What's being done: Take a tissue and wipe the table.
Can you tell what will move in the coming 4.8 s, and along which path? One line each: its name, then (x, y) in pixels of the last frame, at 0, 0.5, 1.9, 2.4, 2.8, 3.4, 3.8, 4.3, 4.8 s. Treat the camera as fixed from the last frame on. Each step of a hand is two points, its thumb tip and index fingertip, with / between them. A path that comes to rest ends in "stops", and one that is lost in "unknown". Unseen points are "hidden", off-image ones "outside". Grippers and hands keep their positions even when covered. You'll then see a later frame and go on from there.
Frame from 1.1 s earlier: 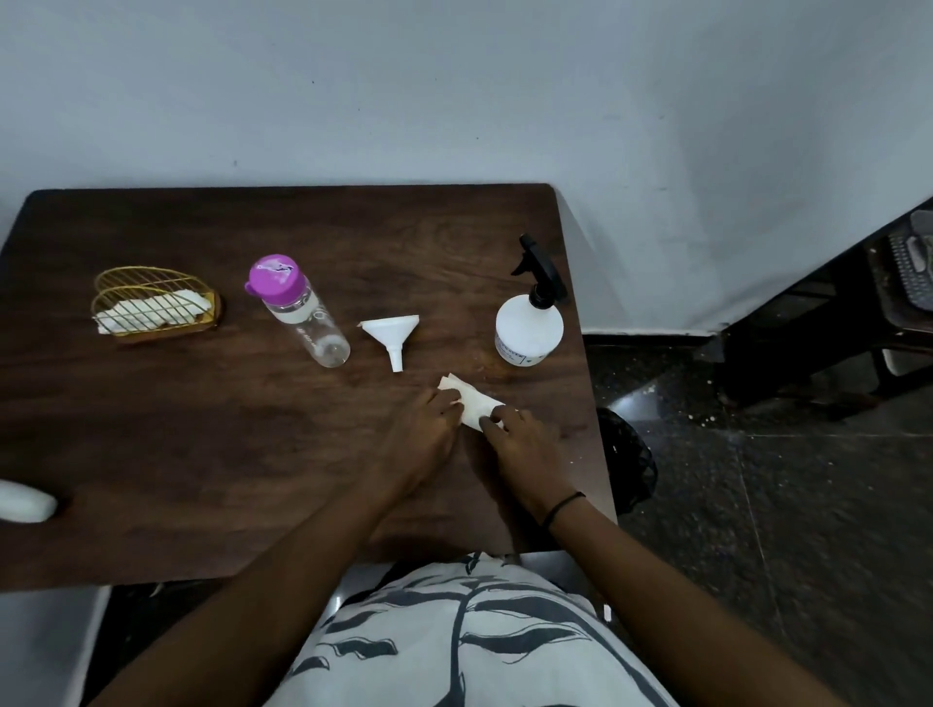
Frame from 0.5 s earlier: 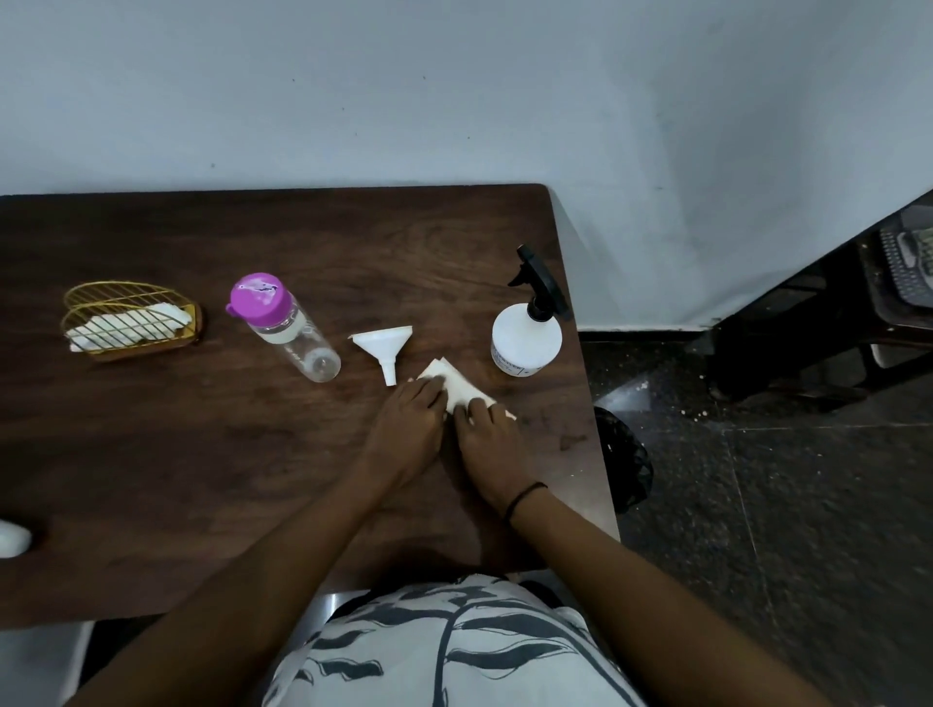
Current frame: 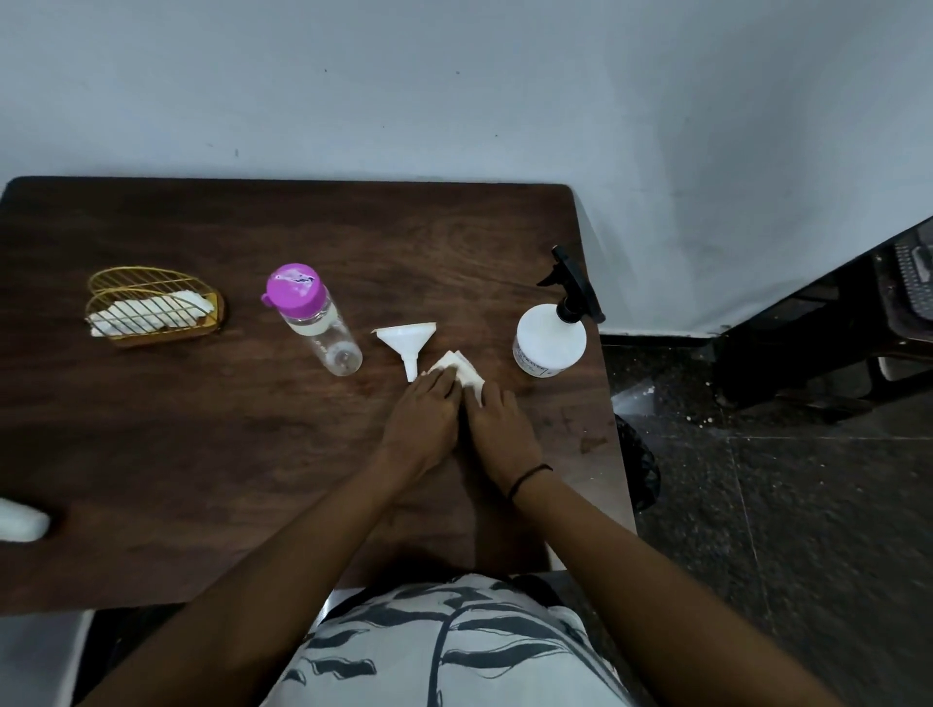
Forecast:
folded white tissue: (461, 375) (489, 377) (470, 412) (486, 395) (482, 423) (483, 440) (509, 473) (602, 485) (729, 474)
left hand: (449, 416)/(452, 395) (462, 412)/(473, 388) (460, 443)/(445, 409) (479, 430)/(466, 396) (458, 444)/(451, 423) (446, 460)/(436, 442) (490, 503)/(473, 463) (573, 471)/(578, 472) (664, 452)/(664, 420)
right hand: (481, 415)/(477, 395) (501, 427)/(499, 403) (484, 462)/(480, 453) (506, 449)/(505, 437) (515, 465)/(514, 466) (531, 480)/(528, 482) (552, 502)/(544, 501) (635, 501)/(636, 487) (753, 485)/(748, 486)

